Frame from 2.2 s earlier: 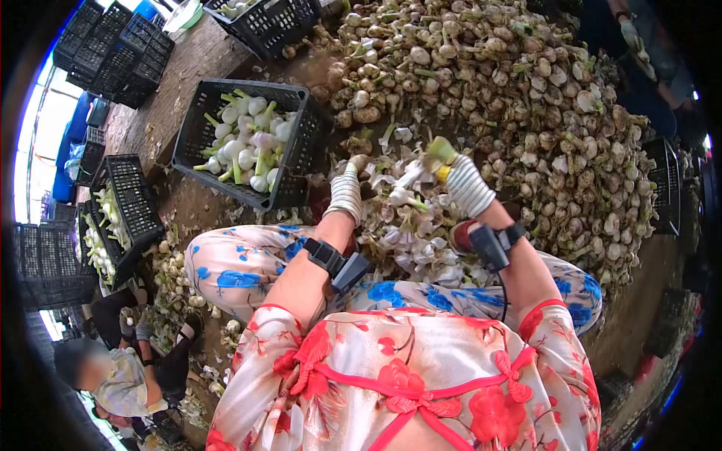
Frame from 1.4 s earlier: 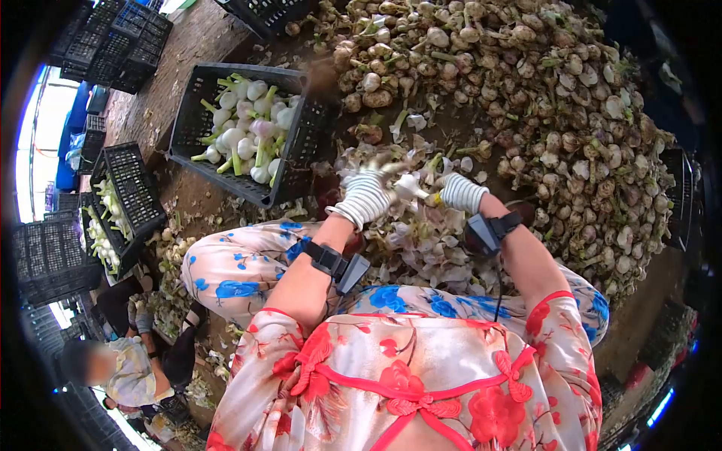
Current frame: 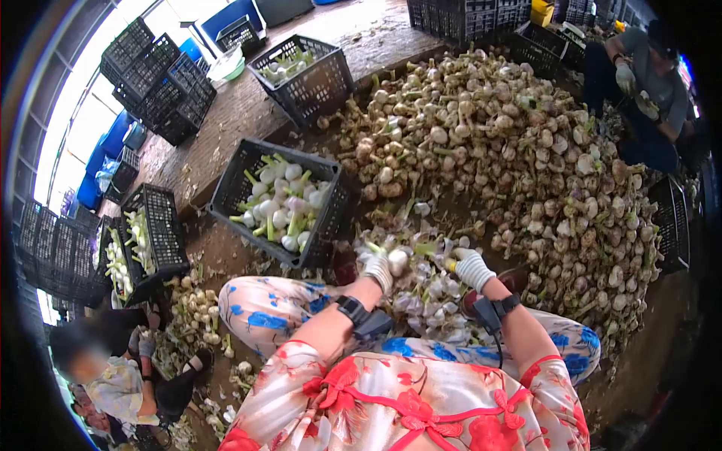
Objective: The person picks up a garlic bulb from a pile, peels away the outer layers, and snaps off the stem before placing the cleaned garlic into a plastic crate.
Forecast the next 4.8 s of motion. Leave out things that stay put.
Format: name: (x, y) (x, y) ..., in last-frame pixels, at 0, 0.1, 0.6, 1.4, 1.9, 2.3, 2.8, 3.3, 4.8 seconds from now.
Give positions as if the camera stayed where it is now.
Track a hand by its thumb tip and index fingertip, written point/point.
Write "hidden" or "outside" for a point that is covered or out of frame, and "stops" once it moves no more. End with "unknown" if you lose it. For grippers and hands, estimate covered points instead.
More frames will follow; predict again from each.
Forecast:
small yellow-handled knife: (450, 265) (459, 264) (460, 254) (461, 231) (457, 263) (458, 267) (457, 255) (457, 252) (424, 264)
garlic bulb with stem: (397, 260) (362, 175) hidden hidden hidden hidden hidden hidden hidden
garlic bulb with stem: hidden hidden hidden (419, 234) (428, 263) (427, 267) (425, 247) (427, 238) (403, 223)
left hand: (389, 232)/(397, 239) (342, 168)/(359, 174) (388, 206)/(395, 209) (417, 226)/(428, 225) (414, 230)/(449, 238) (414, 229)/(446, 250) (433, 251)/(427, 226) (417, 222)/(444, 243) (385, 207)/(397, 206)
right hand: (444, 261)/(449, 256) (453, 263)/(458, 258) (506, 242)/(514, 229) (447, 217)/(440, 222) (443, 242)/(435, 246) (443, 247)/(436, 249) (442, 234)/(432, 235) (442, 237)/(442, 226) (411, 253)/(408, 249)

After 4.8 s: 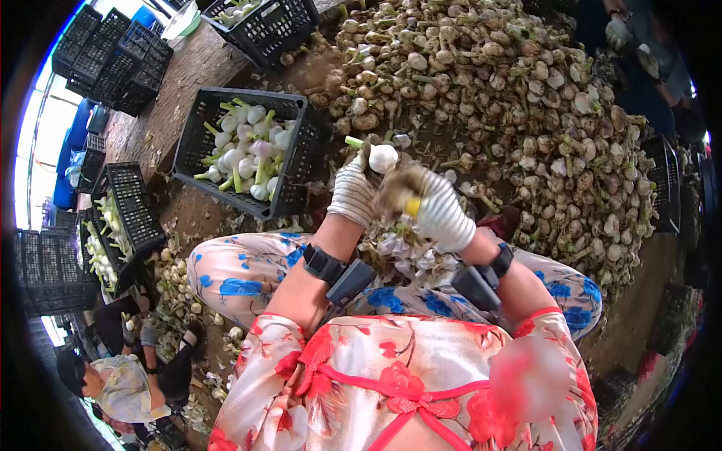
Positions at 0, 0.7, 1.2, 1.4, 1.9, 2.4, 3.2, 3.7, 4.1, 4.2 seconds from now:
small yellow-handled knife: (412, 206) (439, 180) (453, 168) (457, 164) (459, 183) (441, 187) (453, 180) (434, 209) (425, 186) (416, 187)
garlic bulb with stem: hidden hidden hidden (431, 154) (421, 183) (408, 177) (407, 171) (383, 146) (392, 161) (399, 166)
left hand: (359, 140)/(373, 138) (258, 69)/(279, 71) (352, 141)/(348, 134) (422, 171)/(411, 141) (403, 163)/(425, 160) (409, 171)/(417, 168) (395, 158)/(409, 146) (354, 134)/(375, 123) (394, 148)/(391, 135) (400, 152)/(397, 140)
right hand: (395, 194)/(391, 189) (476, 202)/(475, 181) (468, 183)/(477, 175) (449, 147)/(435, 151) (440, 165)/(429, 163) (434, 174)/(432, 166) (439, 161)/(429, 161) (429, 213)/(431, 208) (413, 170)/(428, 150) (405, 169)/(421, 149)

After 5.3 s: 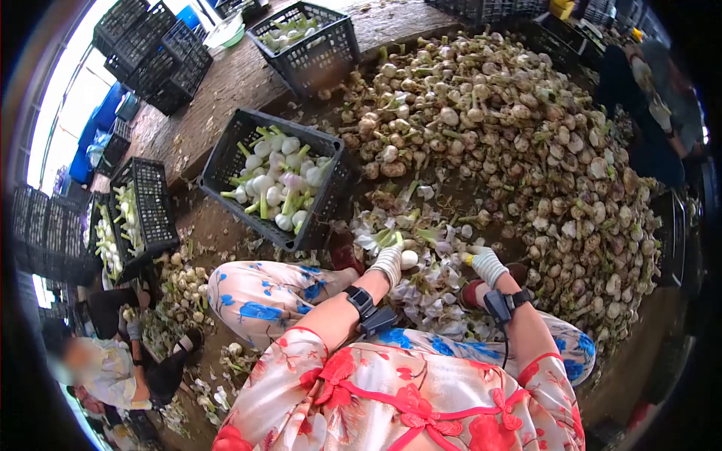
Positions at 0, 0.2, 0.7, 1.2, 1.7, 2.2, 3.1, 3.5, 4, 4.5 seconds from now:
small yellow-handled knife: (467, 259) (471, 256) (470, 247) (468, 234) (466, 216) (473, 232) (474, 235) (463, 230) (477, 228) (454, 262)
garlic bulb with stem: (407, 259) (397, 242) (292, 162) hidden hidden hidden hidden hidden hidden hidden
garlic bulb with stem: hidden hidden hidden hidden (441, 218) (447, 224) (446, 228) (440, 223) (447, 233) (415, 205)
left hand: (401, 232)/(415, 241) (395, 218)/(400, 224) (286, 179)/(303, 169) (385, 207)/(391, 209) (437, 214)/(440, 200) (466, 249)/(450, 202) (448, 220)/(453, 221) (443, 217)/(438, 204) (449, 237)/(452, 222) (407, 190)/(410, 186)
right hand: (461, 256)/(462, 251) (466, 252)/(467, 251) (487, 231)/(494, 221) (471, 229)/(479, 215) (457, 195)/(447, 205) (468, 216)/(460, 213) (468, 221)/(461, 217) (456, 218)/(452, 212) (470, 212)/(463, 209) (450, 249)/(454, 235)

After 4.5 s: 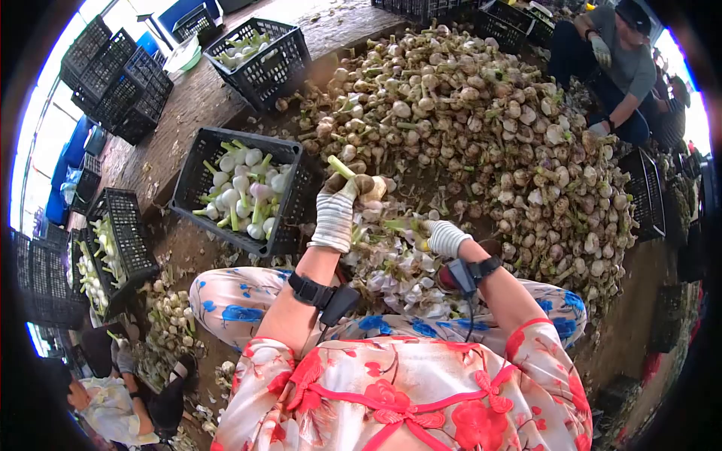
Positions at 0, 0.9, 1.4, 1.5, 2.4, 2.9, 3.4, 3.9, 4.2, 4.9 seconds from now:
small yellow-handled knife: (424, 245) (421, 204) (409, 215) (423, 212) (458, 229) (449, 213) (435, 189) (434, 207) (431, 213) (436, 214)
garlic bulb with stem: (371, 188) (385, 191) (387, 191) (376, 188) hidden hidden hidden hidden hidden hidden
garlic bulb with stem: hidden hidden hidden hidden hidden hidden (413, 185) (407, 203) (404, 207) (399, 199)
left hand: (362, 175)/(364, 172) (371, 182)/(373, 178) (370, 183)/(372, 177) (357, 177)/(362, 171) (271, 112)/(295, 117) (379, 200)/(377, 194) (422, 195)/(412, 169) (399, 193)/(416, 200) (412, 214)/(404, 188) (387, 180)/(402, 180)
right hand: (418, 232)/(420, 219) (410, 197)/(414, 194) (398, 198)/(404, 194) (412, 196)/(414, 197) (454, 228)/(464, 232) (473, 210)/(477, 201) (423, 175)/(418, 179) (421, 194)/(415, 192) (417, 204)/(412, 203) (419, 200)/(414, 191)

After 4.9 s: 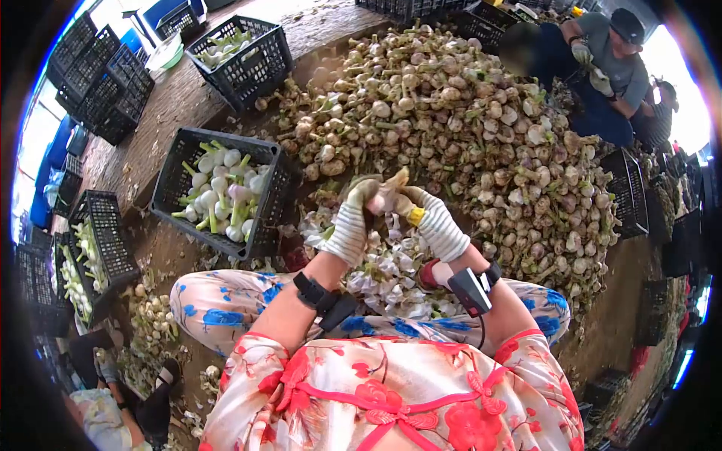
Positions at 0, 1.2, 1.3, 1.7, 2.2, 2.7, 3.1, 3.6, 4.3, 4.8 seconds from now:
small yellow-handled knife: (415, 215) (428, 218) (432, 203) (414, 212) (402, 216) (404, 220) (397, 229) (384, 133) (421, 203) (398, 213)
garlic bulb with stem: (378, 201) (377, 201) (378, 197) (380, 207) (374, 201) (352, 190) (387, 236) hidden hidden hidden
garlic bulb with stem: hidden hidden hidden hidden hidden hidden hidden hidden (389, 217) (368, 212)
left hand: (365, 181)/(380, 181) (365, 198)/(376, 183) (359, 200)/(375, 188) (377, 213)/(384, 187) (375, 202)/(371, 180) (332, 174)/(350, 173) (344, 198)/(338, 185) (315, 195)/(319, 195) (380, 219)/(374, 203) (387, 226)/(373, 196)
right hand: (398, 201)/(392, 193) (405, 209)/(396, 201) (412, 192)/(409, 187) (393, 202)/(396, 192) (389, 206)/(391, 197) (392, 213)/(394, 204) (379, 221)/(377, 219) (374, 126)/(371, 133) (410, 198)/(405, 196) (386, 194)/(376, 198)

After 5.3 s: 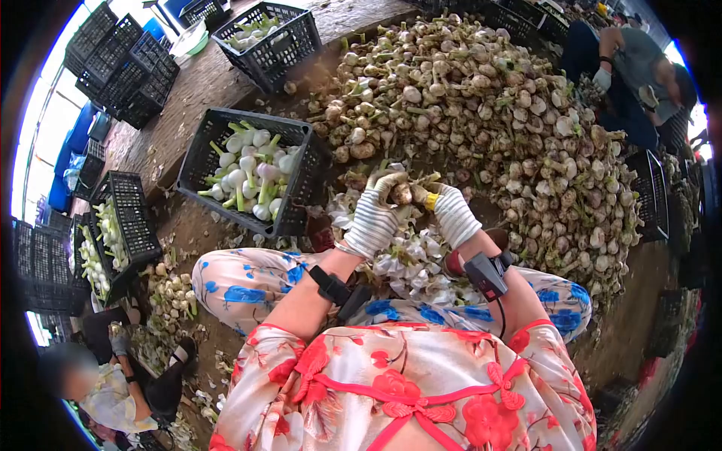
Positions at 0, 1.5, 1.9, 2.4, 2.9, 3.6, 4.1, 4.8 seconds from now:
small yellow-handled knife: (430, 201) (443, 184) (433, 203) (427, 221) (444, 189) (398, 199) (433, 200) (466, 134)
garlic bulb with stem: (402, 193) (405, 186) (406, 192) (386, 180) (373, 178) (373, 181) hidden hidden
left hand: (413, 202)/(402, 173) (403, 195)/(407, 173) (405, 199)/(410, 181) (368, 161)/(374, 154) (356, 161)/(366, 160) (360, 165)/(361, 162) (343, 169)/(336, 162) (364, 185)/(365, 183)
right hand: (418, 187)/(412, 186) (426, 170)/(420, 172) (422, 191)/(424, 187) (418, 212)/(418, 202) (425, 176)/(423, 185) (391, 192)/(396, 188) (426, 197)/(420, 196) (459, 126)/(471, 134)

